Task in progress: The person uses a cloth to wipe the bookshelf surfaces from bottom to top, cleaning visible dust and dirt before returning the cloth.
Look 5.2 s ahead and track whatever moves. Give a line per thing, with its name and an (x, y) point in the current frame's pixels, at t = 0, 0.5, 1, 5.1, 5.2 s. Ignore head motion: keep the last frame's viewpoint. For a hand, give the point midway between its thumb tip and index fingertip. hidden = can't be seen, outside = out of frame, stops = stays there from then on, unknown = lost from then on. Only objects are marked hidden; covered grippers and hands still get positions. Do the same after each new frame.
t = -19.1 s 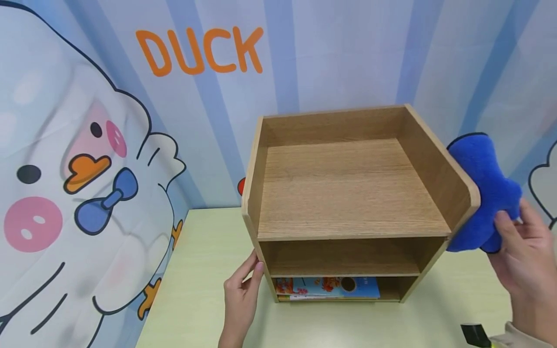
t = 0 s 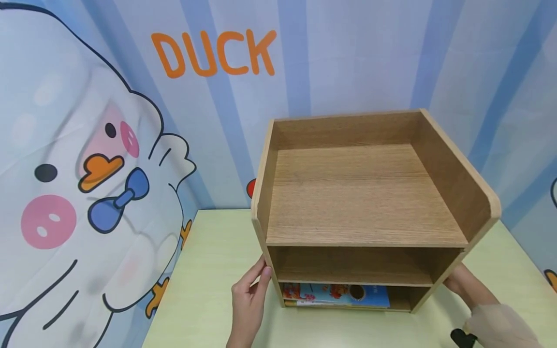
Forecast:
blue cloth: hidden hidden (439, 296) (336, 334) (334, 334)
left hand: (269, 252) (269, 253) (269, 253) (326, 314) (323, 313)

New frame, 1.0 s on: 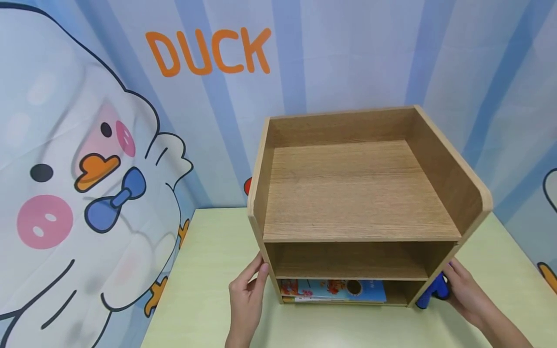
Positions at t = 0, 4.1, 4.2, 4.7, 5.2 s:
blue cloth: (434, 290) (334, 329) (331, 329) (319, 325) (310, 325)
left hand: (267, 250) (324, 310) (321, 308) (306, 302) (297, 303)

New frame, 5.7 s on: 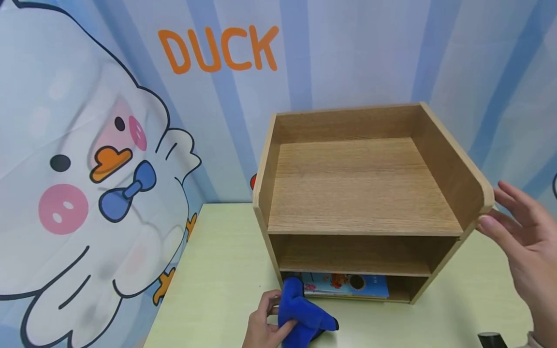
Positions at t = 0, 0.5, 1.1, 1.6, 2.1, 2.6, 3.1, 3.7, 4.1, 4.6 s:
blue cloth: (301, 315) (292, 316) (289, 312) (289, 310) (287, 308) (284, 304) (279, 289) (271, 264) (268, 250) (263, 232)
left hand: (290, 295) (283, 296) (279, 294) (279, 293) (276, 290) (275, 286) (267, 274) (257, 250) (253, 238) (245, 223)
right hand: (472, 200) (459, 190) stops

